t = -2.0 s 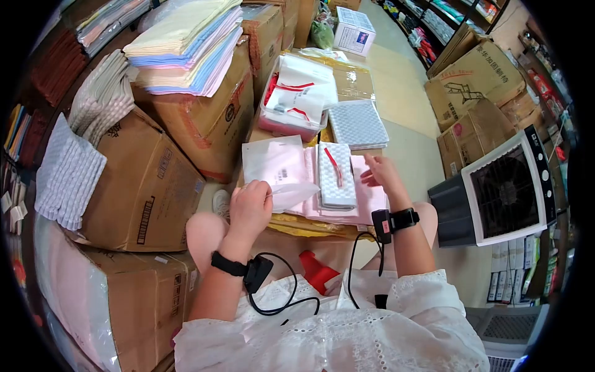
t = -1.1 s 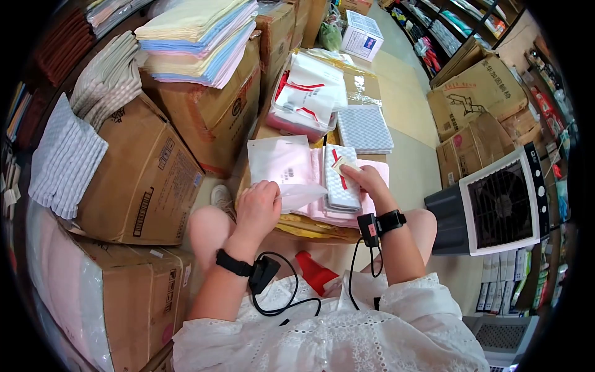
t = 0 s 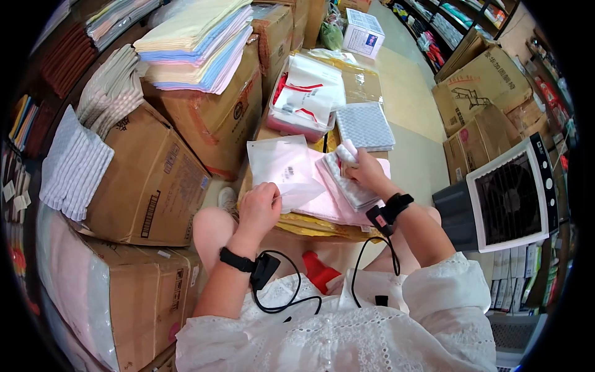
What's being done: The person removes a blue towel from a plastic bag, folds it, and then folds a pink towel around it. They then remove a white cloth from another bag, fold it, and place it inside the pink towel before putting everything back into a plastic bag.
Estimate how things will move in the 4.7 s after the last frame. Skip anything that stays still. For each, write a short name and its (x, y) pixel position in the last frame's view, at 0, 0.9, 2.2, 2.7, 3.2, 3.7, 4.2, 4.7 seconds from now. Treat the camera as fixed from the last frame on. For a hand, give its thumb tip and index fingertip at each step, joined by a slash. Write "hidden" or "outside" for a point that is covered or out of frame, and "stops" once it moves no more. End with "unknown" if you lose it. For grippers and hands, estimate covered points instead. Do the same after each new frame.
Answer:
frosted plastic bag: (283, 171) (287, 173) (298, 170) (292, 171) (293, 170) (291, 168) (288, 167) (286, 165)
bundle of folded blue checked and pink towels: (348, 179) (352, 179) (369, 180) (348, 213) (357, 210) (335, 214) (333, 214) (330, 214)
left hand: (278, 196)/(274, 196) (285, 198)/(282, 197) (305, 181)/(302, 182) (309, 199)/(308, 195) (312, 197)/(308, 196) (312, 199)/(310, 196) (308, 186)/(305, 189) (308, 188)/(308, 185)
right hand: (349, 171)/(357, 159) (357, 169)/(355, 169) (371, 184)/(376, 158) (356, 227)/(352, 204) (365, 214)/(365, 200) (344, 220)/(341, 200) (343, 225)/(335, 205) (339, 226)/(335, 214)

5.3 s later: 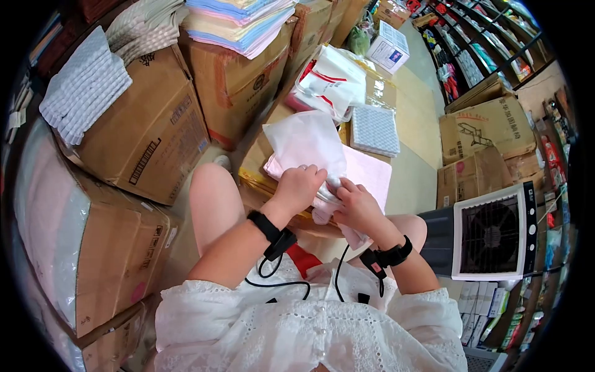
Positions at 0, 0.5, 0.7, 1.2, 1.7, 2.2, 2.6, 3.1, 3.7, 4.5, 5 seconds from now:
frosted plastic bag: (306, 144) (320, 140) (322, 143) (324, 134) (363, 135) (380, 115) (381, 121) (380, 117) (363, 133) (344, 120) (323, 133)
bundle of folded blue checked and pink towels: (336, 200) (340, 194) (340, 194) (351, 189) (365, 201) (353, 206) (356, 208) (352, 204) (367, 195) (353, 174) (327, 176)
left hand: (316, 179)/(317, 176) (324, 179)/(315, 171) (315, 178)/(303, 170) (341, 187)/(334, 188) (328, 165)/(325, 163) (360, 181)/(365, 171) (354, 173)/(360, 170) (363, 164)/(364, 161) (343, 194)/(344, 188) (343, 189)/(338, 166) (320, 175)/(320, 167)
right hand: (338, 212)/(336, 194) (344, 201)/(349, 187) (346, 196)/(353, 186) (353, 183)/(360, 181) (373, 181)/(364, 165) (352, 191)/(348, 179) (352, 198)/(352, 186) (349, 196)/(350, 186) (380, 185)/(373, 172) (354, 184)/(366, 170) (322, 200)/(332, 177)

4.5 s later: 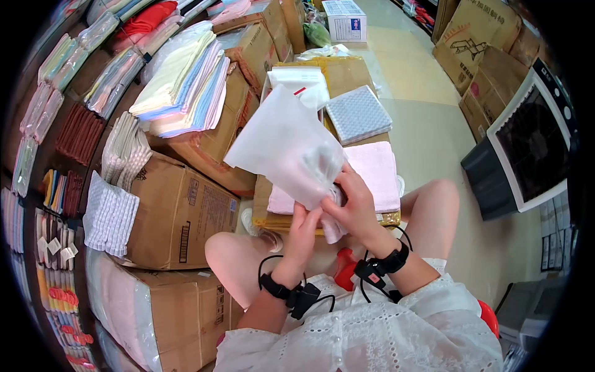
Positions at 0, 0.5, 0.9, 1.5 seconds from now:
frosted plastic bag: (286, 145) (287, 162) (283, 161) (279, 163)
bundle of folded blue checked and pink towels: (323, 186) (311, 195) stops
left hand: (319, 204)/(309, 184) (307, 196)/(308, 188) (300, 196)/(298, 187) (305, 199)/(300, 190)
right hand: (326, 196)/(332, 177) (311, 220)/(309, 197) (321, 204)/(317, 189) (321, 192)/(323, 196)

